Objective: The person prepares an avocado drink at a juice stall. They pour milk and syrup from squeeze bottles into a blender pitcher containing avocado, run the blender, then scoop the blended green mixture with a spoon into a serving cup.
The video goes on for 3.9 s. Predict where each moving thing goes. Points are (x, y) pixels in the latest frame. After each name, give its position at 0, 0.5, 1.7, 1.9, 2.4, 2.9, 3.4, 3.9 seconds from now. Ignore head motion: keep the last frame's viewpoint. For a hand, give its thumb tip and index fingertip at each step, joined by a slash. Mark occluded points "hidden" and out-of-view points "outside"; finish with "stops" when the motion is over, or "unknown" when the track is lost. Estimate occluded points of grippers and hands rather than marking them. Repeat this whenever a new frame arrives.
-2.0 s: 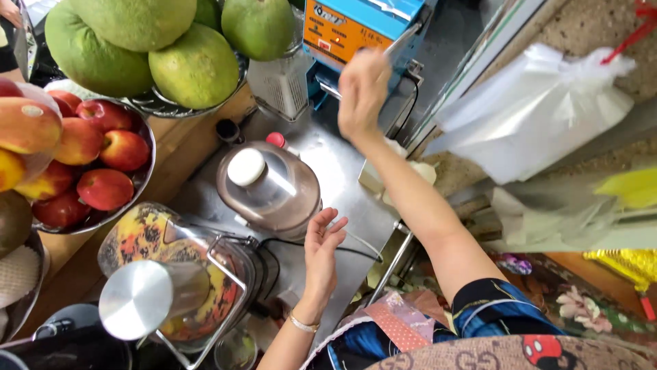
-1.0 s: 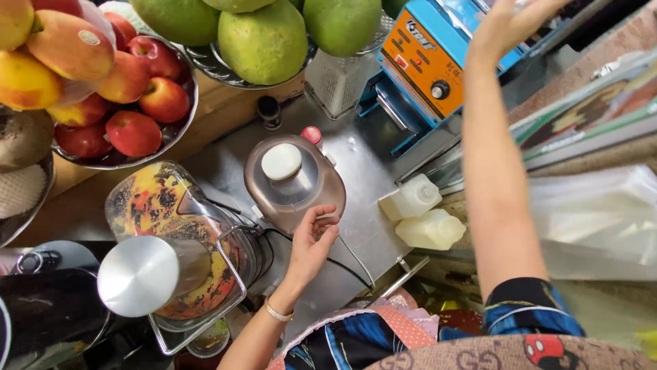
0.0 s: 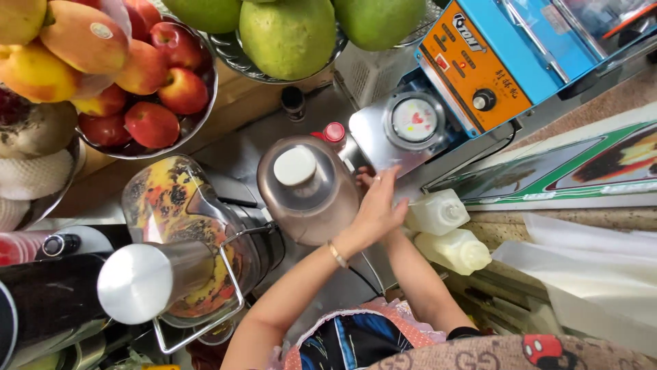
sealed drink cup with heart-printed film: (414, 120) (393, 131) (320, 333) (333, 322) (326, 304) (315, 329) stops
metal sliding tray of cup sealer: (393, 132) (369, 148) (415, 137) stops
clear plastic carrier bag: hidden hidden hidden hidden (609, 215) (595, 177) (552, 290) (368, 359)
left hand: (403, 197)/(398, 168) (405, 159)/(382, 109) (340, 326)/(337, 283) (343, 319)/(347, 278) (342, 293)/(341, 256) (357, 310)/(350, 267) (378, 322)/(377, 285) outside/(410, 355)
right hand: (371, 170)/(374, 162) (385, 170)/(373, 157) (385, 239)/(391, 227) (446, 272)/(462, 270) (593, 224)/(632, 232) (625, 198)/(623, 199) (532, 287)/(539, 292) (370, 345)/(373, 339)

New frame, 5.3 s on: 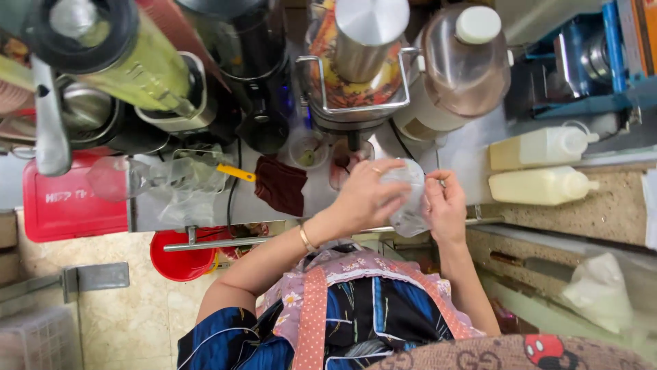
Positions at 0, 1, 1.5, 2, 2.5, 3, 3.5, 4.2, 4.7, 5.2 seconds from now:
sealed drink cup with heart-printed film: hidden (419, 179) (400, 175) (413, 165) stops
clear plastic carrier bag: (407, 197) (364, 179) (388, 170) (411, 176) stops
wrapped drinking straw: hidden hidden hidden hidden hidden hidden hidden outside (234, 73) (505, 189)
left hand: (396, 193)/(394, 181) (370, 196)/(377, 181) (382, 195)/(373, 155) (284, 224)/(288, 189) (14, 49)/outside (33, 29)/(77, 38) outside outside outside (422, 220)/(426, 192)
right hand: (431, 180)/(430, 178) (445, 188)/(439, 173) (413, 181)/(410, 172) (406, 173)/(424, 158) (312, 59)/(316, 25) outside outside outside outside (548, 154)/(594, 118)

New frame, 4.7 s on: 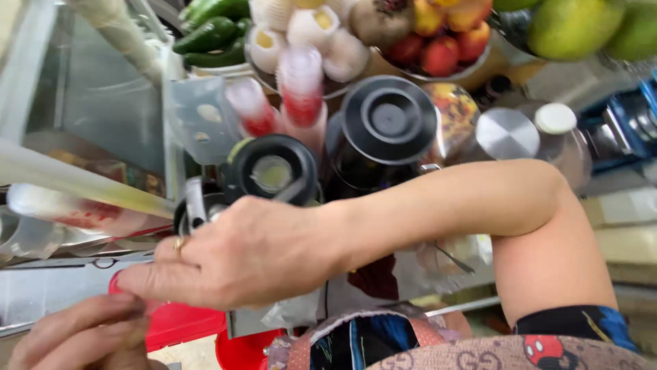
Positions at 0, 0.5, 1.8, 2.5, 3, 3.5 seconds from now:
sealed drink cup with heart-printed film: (474, 238) (474, 238) (440, 246) (450, 245) (455, 261) (459, 255)
clear plastic carrier bag: (474, 248) (474, 248) (453, 265) (463, 259) (465, 258) (476, 250)
wrapped drinking straw: (336, 191) (594, 265) hidden hidden hidden hidden
left hand: (148, 318)/(120, 310) (503, 296)/(501, 267) (444, 272)/(443, 270) (446, 263)/(449, 270) (439, 251)/(441, 256) (445, 241)/(445, 242)
right hand: (198, 283)/(126, 266) (628, 230)/outside (456, 232)/(449, 231) (461, 238)/(460, 233) (479, 255)/(483, 245) (503, 229)/(500, 219)

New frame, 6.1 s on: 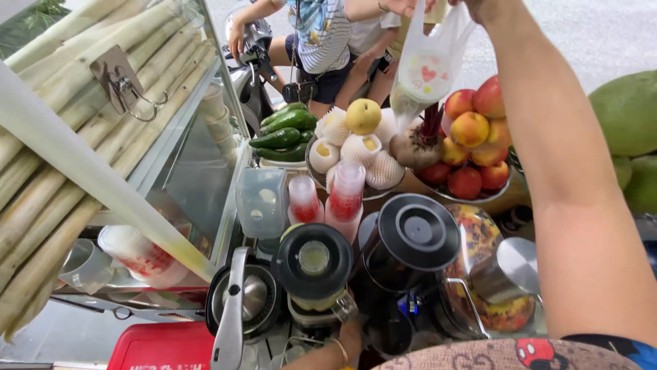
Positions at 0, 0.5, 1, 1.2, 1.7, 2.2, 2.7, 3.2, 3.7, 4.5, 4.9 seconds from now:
glass blender pitcher: (316, 288) (316, 288) (316, 288) (316, 288) (316, 288) (316, 288) (318, 281) (315, 278) outside outside outside
round black blender lid with clear cap: (314, 259) (314, 259) (314, 259) (314, 259) (314, 259) (314, 259) (317, 254) (310, 247) outside outside outside
left hand: (366, 328)/(358, 314) (347, 337)/(351, 319) (349, 357)/(353, 350) (337, 345)/(346, 325) (354, 324)/(361, 303) (363, 355)/(359, 331) (268, 266)/(285, 249) (267, 271)/(266, 255) outside outside outside

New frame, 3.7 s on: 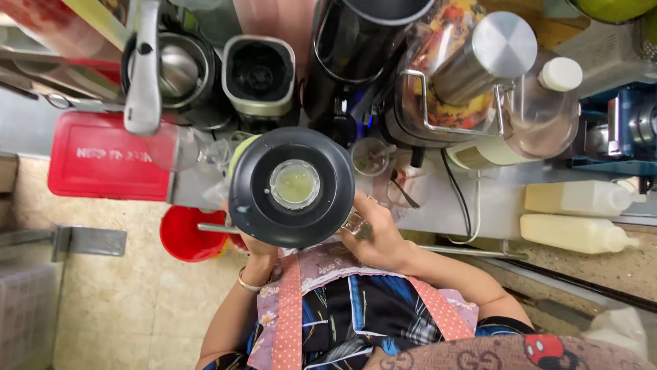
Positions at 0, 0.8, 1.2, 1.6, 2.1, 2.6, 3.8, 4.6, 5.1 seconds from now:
glass blender pitcher: (285, 195) (308, 220) (312, 193) (311, 194) (312, 191) (312, 191) (300, 191) (293, 194) (261, 210)
round black blender lid with clear cap: (294, 186) (310, 218) (313, 192) (308, 193) (308, 192) (340, 153) (484, 183) stops
dark maroon cloth: (340, 190) (340, 190) (340, 190) hidden hidden hidden (353, 179) (431, 205) (312, 173)
left hand: (238, 207)/(244, 185) (332, 264)/(324, 245) (330, 236)/(328, 236) (316, 228)/(311, 230) (318, 229)/(316, 228) (316, 228)/(311, 235) (280, 229)/(274, 244) (267, 229)/(260, 239) (245, 250)/(233, 268)
right hand: (343, 226)/(337, 189) (331, 248)/(341, 209) (356, 213)/(351, 203) (336, 203)/(336, 195) (341, 208)/(341, 199) (371, 180)/(361, 161) (333, 215)/(337, 188) (409, 226)/(413, 218) (334, 196)/(348, 181)

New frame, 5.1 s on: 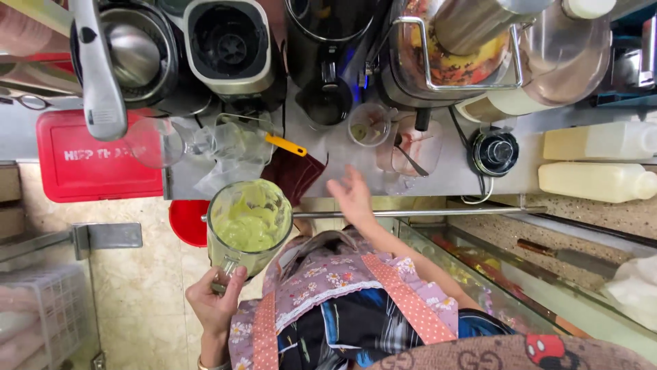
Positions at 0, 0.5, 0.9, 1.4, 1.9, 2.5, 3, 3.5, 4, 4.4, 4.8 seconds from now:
glass blender pitcher: (247, 224) (253, 231) (274, 217) (294, 181) (296, 169) (301, 170) stops
clear plastic cup: (369, 124) (363, 135) (353, 146) (345, 180) (341, 175) (341, 175) (339, 175) (352, 180) stops
small metal spoon: (384, 119) (377, 132) (372, 142) hidden hidden hidden hidden (358, 187) (391, 199) (370, 185) (362, 183)
left hand: (239, 266)/(230, 285) (245, 266)/(228, 284) (270, 245)/(241, 260) (329, 202)/(298, 190) (342, 196)/(313, 178) stops
right hand: (330, 186)/(345, 167) (368, 130)/(375, 131) (369, 136)/(371, 138) (358, 174)/(360, 163) (348, 174)/(352, 162) (346, 174)/(348, 160) (344, 174)/(348, 162) (354, 184)/(355, 179) (396, 209)/(392, 202) (380, 190)/(368, 186) (370, 187)/(356, 177)

